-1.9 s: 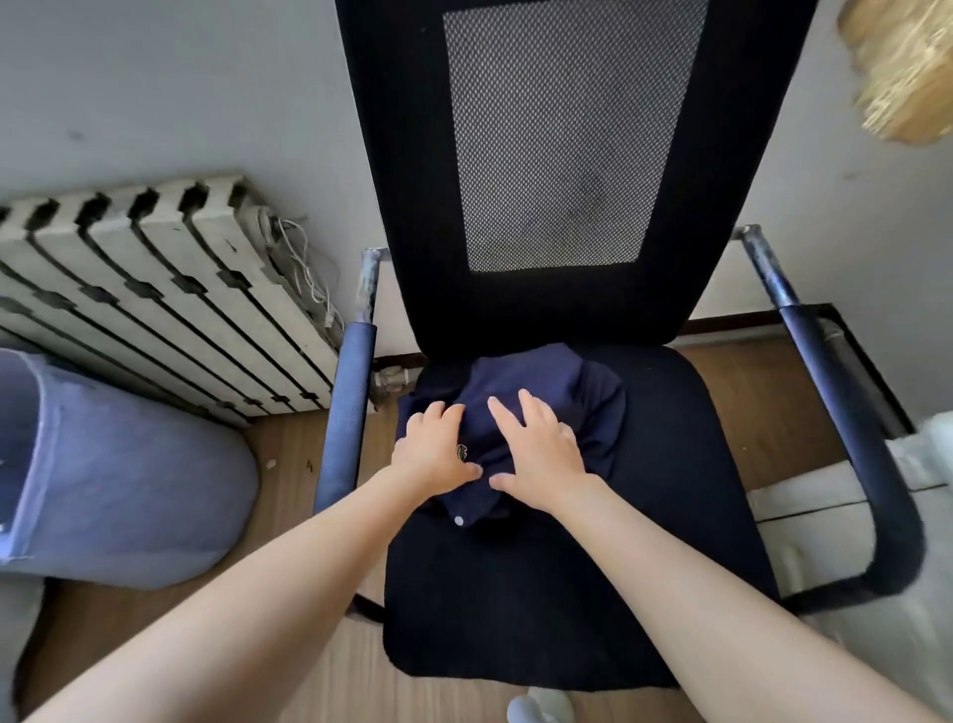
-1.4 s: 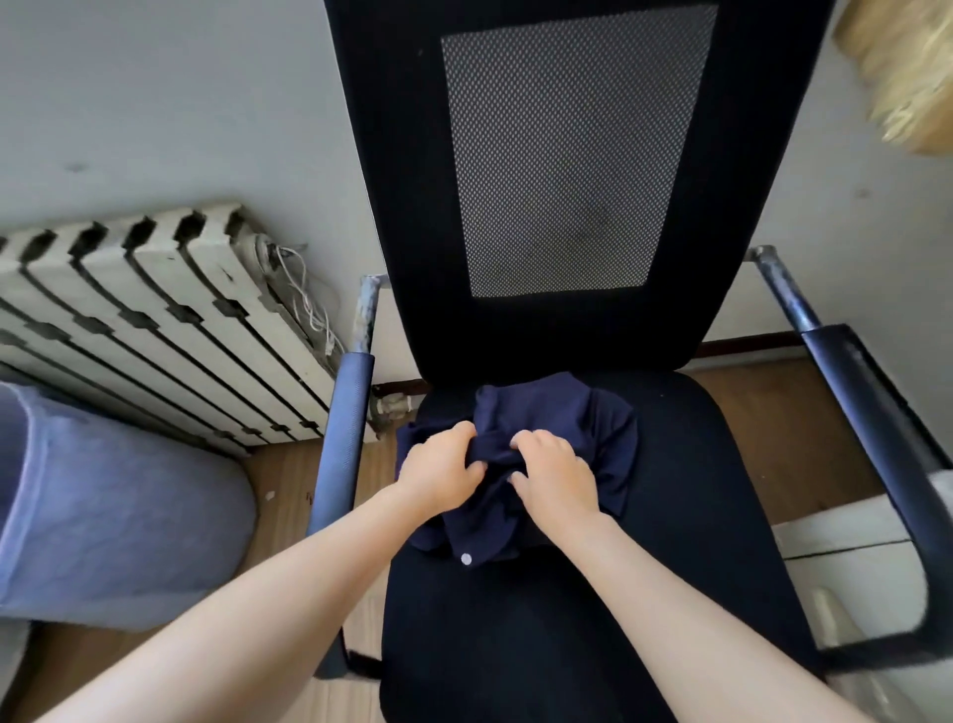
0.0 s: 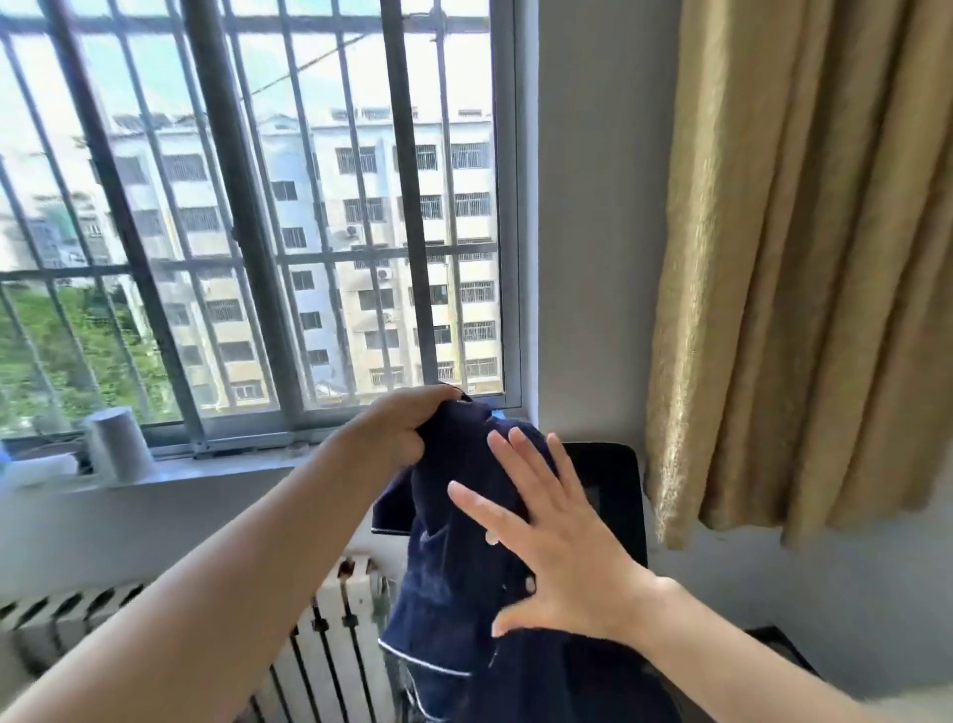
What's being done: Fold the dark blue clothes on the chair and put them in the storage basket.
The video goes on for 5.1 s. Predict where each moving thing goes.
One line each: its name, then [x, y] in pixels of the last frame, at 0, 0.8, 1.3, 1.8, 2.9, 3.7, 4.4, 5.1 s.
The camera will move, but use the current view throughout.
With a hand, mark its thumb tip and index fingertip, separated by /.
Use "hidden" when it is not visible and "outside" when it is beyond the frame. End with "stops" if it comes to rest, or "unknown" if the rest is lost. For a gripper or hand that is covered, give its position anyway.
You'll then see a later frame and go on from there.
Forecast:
navy polo shirt: [469, 559] [456, 456] [444, 454] [425, 473] [486, 462] [415, 537] [152, 373] outside
left hand: [467, 401]/[471, 415] [385, 391]/[414, 379] [418, 290]/[418, 291] [418, 353]/[401, 367] [419, 277]/[426, 272] [370, 388]/[356, 379] [34, 259]/[46, 281] outside
right hand: [488, 633]/[457, 471] [482, 335]/[470, 349] [455, 324]/[453, 300] [490, 246]/[486, 263] [485, 449]/[482, 422] [363, 354]/[376, 337] [193, 502]/[308, 424] [131, 390]/[70, 373]

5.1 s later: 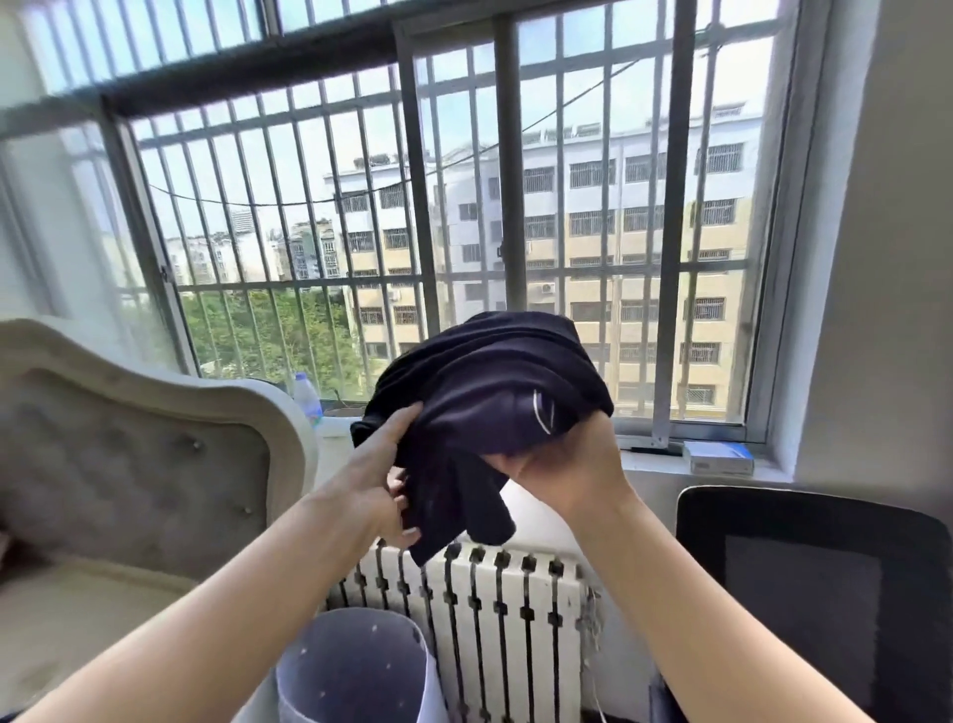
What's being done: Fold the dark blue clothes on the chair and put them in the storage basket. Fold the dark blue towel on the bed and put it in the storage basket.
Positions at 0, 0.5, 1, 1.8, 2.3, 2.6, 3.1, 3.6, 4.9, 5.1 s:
navy polo shirt: [484, 402] [384, 404] [316, 511] [343, 580] [350, 629] [354, 658] [361, 692] [335, 667] hidden hidden
left hand: [437, 408]/[438, 452] [336, 419]/[351, 414] [281, 494]/[294, 480] [310, 576]/[315, 575] [320, 629]/[323, 622] [325, 656]/[328, 648] [335, 677]/[336, 680] [302, 618]/[305, 616] outside outside
right hand: [547, 378]/[503, 359] [456, 395]/[430, 385] [374, 487]/[380, 488] [377, 569]/[383, 561] [377, 617]/[385, 610] [375, 646]/[384, 643] [385, 668]/[406, 670] [346, 625]/[343, 627] outside outside

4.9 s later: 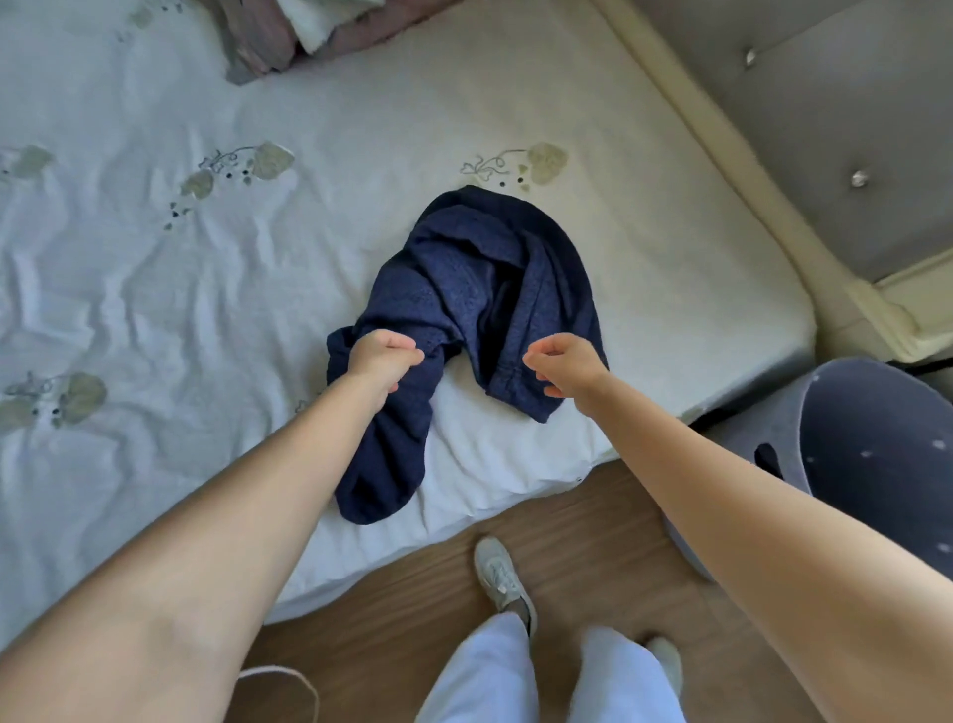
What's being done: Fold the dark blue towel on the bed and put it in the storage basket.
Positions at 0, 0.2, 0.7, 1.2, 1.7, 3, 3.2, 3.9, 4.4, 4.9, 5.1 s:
dark blue knit towel: [462, 306] [462, 306] [462, 306] [459, 321] [516, 337] outside outside hidden hidden hidden hidden
left hand: [421, 349]/[418, 340] [407, 346]/[392, 335] [419, 325]/[362, 305] [382, 283]/[376, 295] [483, 249]/[481, 254] unknown
right hand: [525, 355]/[527, 351] [507, 336]/[533, 320] [498, 307]/[563, 261] [528, 293]/[533, 296] [628, 317]/[630, 319] unknown

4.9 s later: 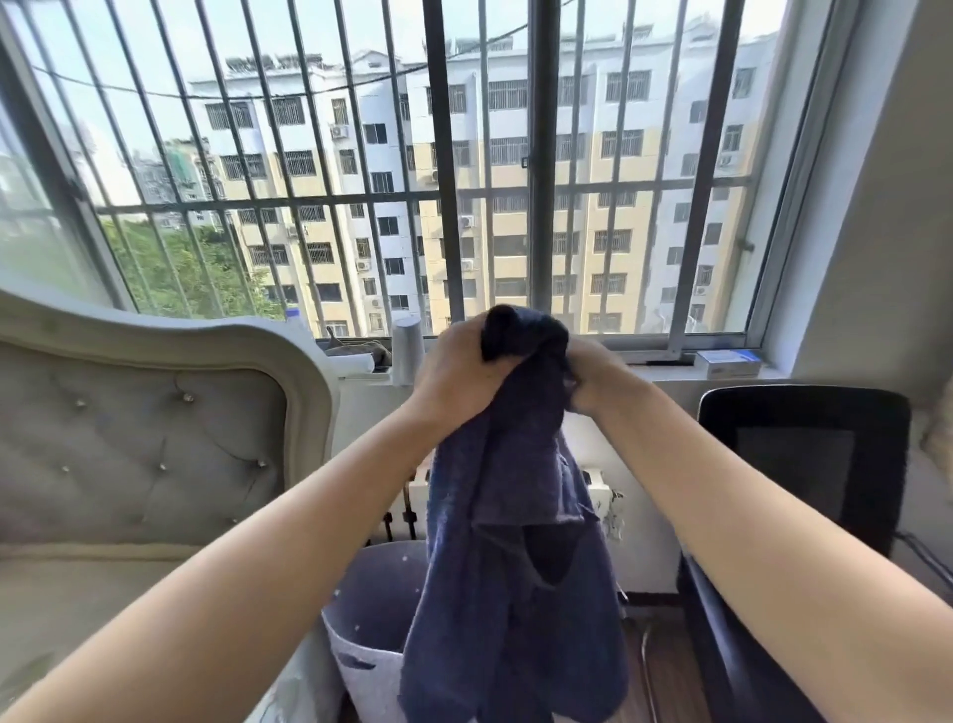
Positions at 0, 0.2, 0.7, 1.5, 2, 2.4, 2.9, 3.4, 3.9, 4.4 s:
dark blue knit towel: [514, 522] [509, 506] [471, 490] [446, 485] [461, 464] [451, 459] [449, 462] [429, 474] [442, 455] [452, 472]
left hand: [528, 344]/[517, 331] [503, 297]/[487, 297] [458, 279]/[442, 283] [435, 321]/[433, 315] [397, 281]/[403, 307] [383, 308]/[402, 331] [423, 344]/[444, 320] [432, 339]/[419, 319] [436, 483]/[438, 441] [435, 359]/[425, 346]
right hand: [533, 344]/[537, 348] [539, 315]/[522, 360] [486, 376]/[487, 375] [470, 366]/[526, 324] [501, 375]/[506, 375] [486, 305]/[479, 324] [457, 309]/[478, 234] [427, 313]/[451, 318] [430, 218]/[423, 224] [439, 272]/[479, 267]

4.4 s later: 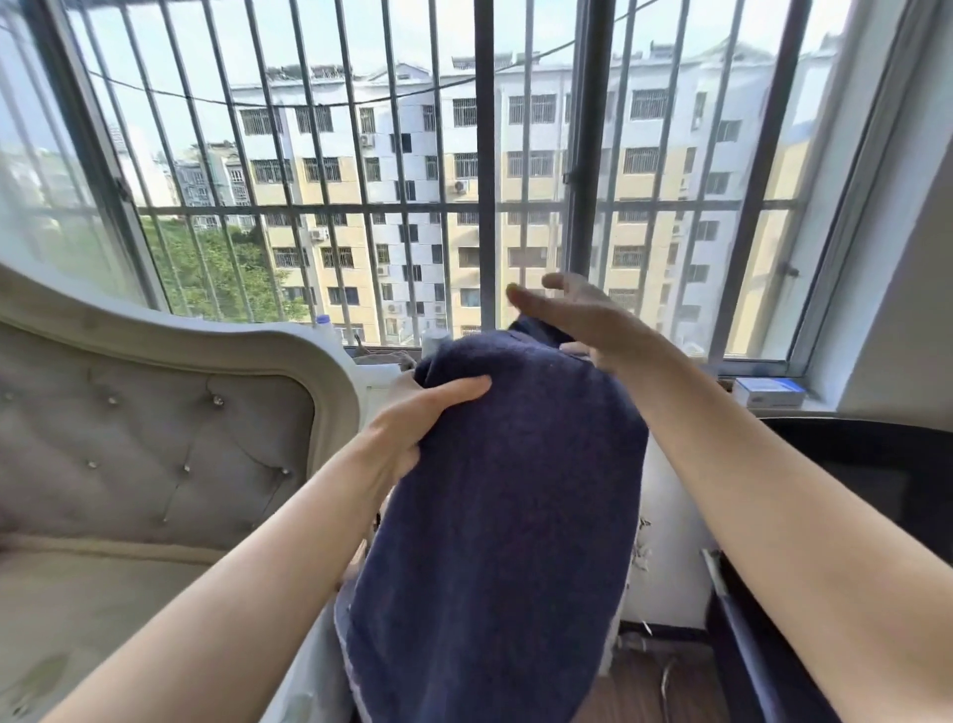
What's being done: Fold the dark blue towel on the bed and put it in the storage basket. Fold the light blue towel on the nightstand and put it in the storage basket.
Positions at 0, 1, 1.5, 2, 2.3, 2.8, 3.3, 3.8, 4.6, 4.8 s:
dark blue knit towel: [506, 507] [440, 414] [455, 412] [473, 469] [436, 486] [418, 539] [420, 583] [425, 653] stops
left hand: [492, 385]/[479, 369] [335, 415]/[411, 453] [333, 387]/[386, 396] [377, 460]/[412, 471] [386, 490]/[402, 504] [393, 543]/[407, 552] [397, 587]/[405, 599] [397, 635]/[396, 636] [316, 601]/[323, 594] [264, 637]/[273, 629]
right hand: [501, 293]/[534, 287] [476, 336]/[467, 344] [466, 380]/[453, 418] [483, 457]/[467, 475] [468, 494]/[455, 505] [451, 550]/[444, 572] [443, 591]/[442, 613] [444, 634]/[456, 646] [362, 598]/[359, 605] [313, 622]/[310, 631]

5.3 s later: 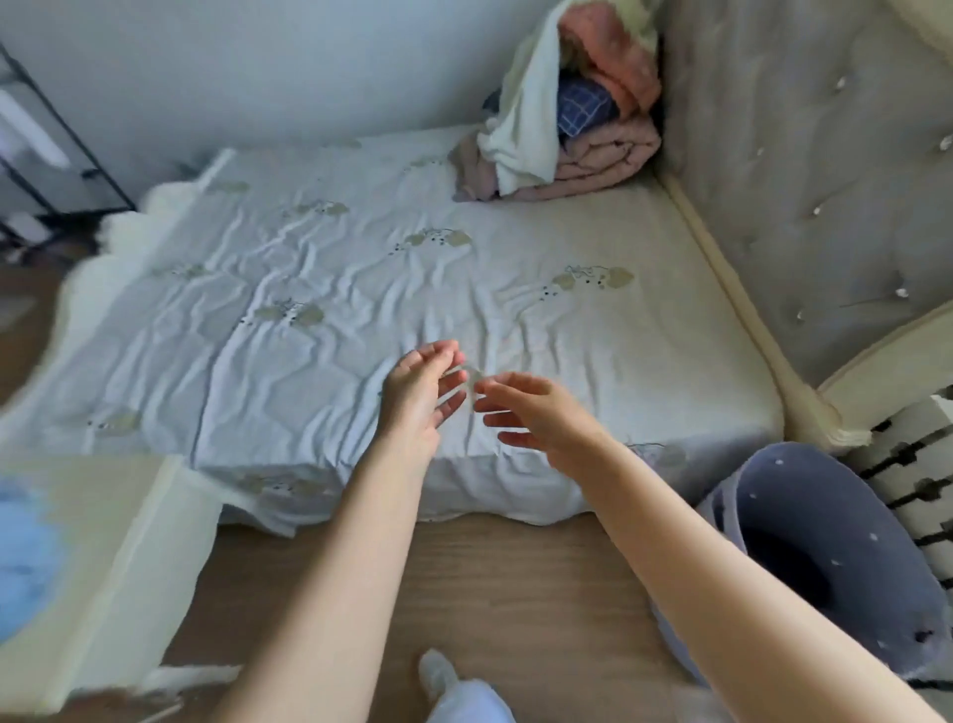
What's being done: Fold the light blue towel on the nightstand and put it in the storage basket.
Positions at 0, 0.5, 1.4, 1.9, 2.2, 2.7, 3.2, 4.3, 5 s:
light blue fleece towel: [22, 555] [22, 555] [22, 555] [22, 555] [22, 555] outside outside outside outside
left hand: [453, 346]/[457, 345] [32, 431]/[27, 427] outside outside outside outside outside outside outside
right hand: [481, 382]/[476, 390] [85, 446]/[83, 456] outside outside outside outside outside outside outside

